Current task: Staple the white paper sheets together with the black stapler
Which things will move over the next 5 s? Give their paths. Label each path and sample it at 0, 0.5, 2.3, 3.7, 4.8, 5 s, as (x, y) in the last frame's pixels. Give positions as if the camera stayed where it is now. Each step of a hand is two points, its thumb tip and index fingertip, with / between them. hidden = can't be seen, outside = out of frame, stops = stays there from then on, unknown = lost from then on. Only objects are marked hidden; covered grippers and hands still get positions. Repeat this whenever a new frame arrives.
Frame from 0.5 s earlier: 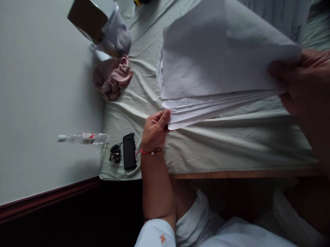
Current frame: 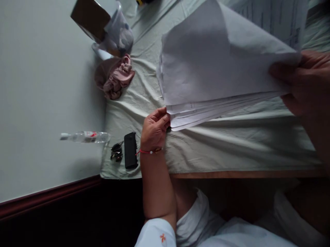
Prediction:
stack of white paper sheets: (219, 63) (217, 69) (224, 75) (209, 88) (211, 82) (212, 82)
black stapler: hidden hidden (147, 134) (162, 126) (167, 127) (167, 127)
left hand: (173, 114)/(169, 109) (150, 104)/(158, 104) (177, 114)/(170, 109) (158, 115)/(162, 117) (163, 118)/(166, 121) (164, 118)/(166, 122)
right hand: (276, 71)/(274, 62) (264, 83)/(264, 68) (254, 94)/(256, 86) (242, 94)/(237, 90) (244, 91)/(239, 88) (245, 91)/(240, 88)

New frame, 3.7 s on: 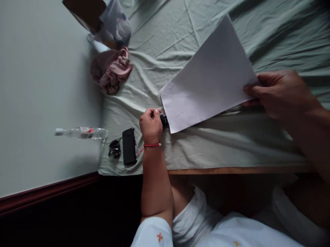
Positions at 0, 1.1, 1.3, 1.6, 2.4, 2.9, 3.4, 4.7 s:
stack of white paper sheets: (210, 82) (213, 76) (214, 75) (214, 74) (228, 57) (224, 49) (208, 77) (217, 60)
left hand: (157, 110)/(161, 112) (162, 113)/(166, 116) (164, 113)/(166, 117) (165, 114)/(167, 118) (152, 111)/(156, 109) (151, 92)/(161, 95) (170, 100)/(169, 105) (165, 100)/(162, 110)
right hand: (245, 88)/(240, 85) (247, 85)/(242, 82) (248, 85)/(243, 82) (247, 85)/(243, 80) (262, 73)/(261, 71) (266, 69)/(265, 62) (259, 79)/(257, 75) (270, 70)/(269, 64)

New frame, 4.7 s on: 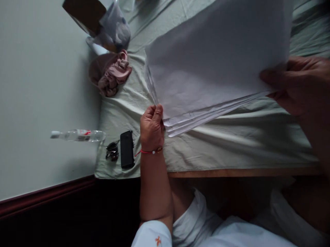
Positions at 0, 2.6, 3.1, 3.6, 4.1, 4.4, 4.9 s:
stack of white paper sheets: (214, 65) (225, 132) (201, 78) (209, 79) (203, 78) (197, 78) (211, 76)
left hand: (164, 103)/(161, 113) (166, 124)/(166, 116) (168, 120)/(157, 111) (175, 115)/(165, 110) (173, 113)/(165, 105) (170, 112)/(162, 106) (142, 111)/(143, 109)
right hand: (265, 76)/(264, 70) (250, 97)/(241, 100) (247, 96)/(249, 89) (246, 100)/(247, 91) (249, 95)/(245, 91) (250, 94)/(243, 89) (248, 91)/(244, 88)

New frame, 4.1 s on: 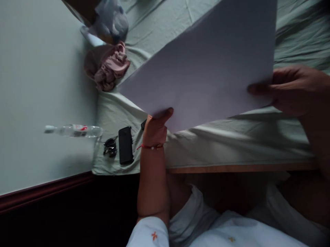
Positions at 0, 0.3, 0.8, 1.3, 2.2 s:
stack of white paper sheets: (206, 72) (200, 73) (213, 72) (210, 77) (213, 78)
black stapler: (144, 125) (144, 125) (144, 125) (157, 119) (163, 122)
left hand: (174, 109)/(165, 101) (172, 107)/(163, 101) (143, 105)/(143, 104) (153, 112)/(154, 114) (164, 117)/(164, 120)
right hand: (251, 91)/(248, 87) (253, 90)/(246, 85) (250, 87)/(247, 85) (242, 92)/(239, 88) (242, 91)/(240, 87)

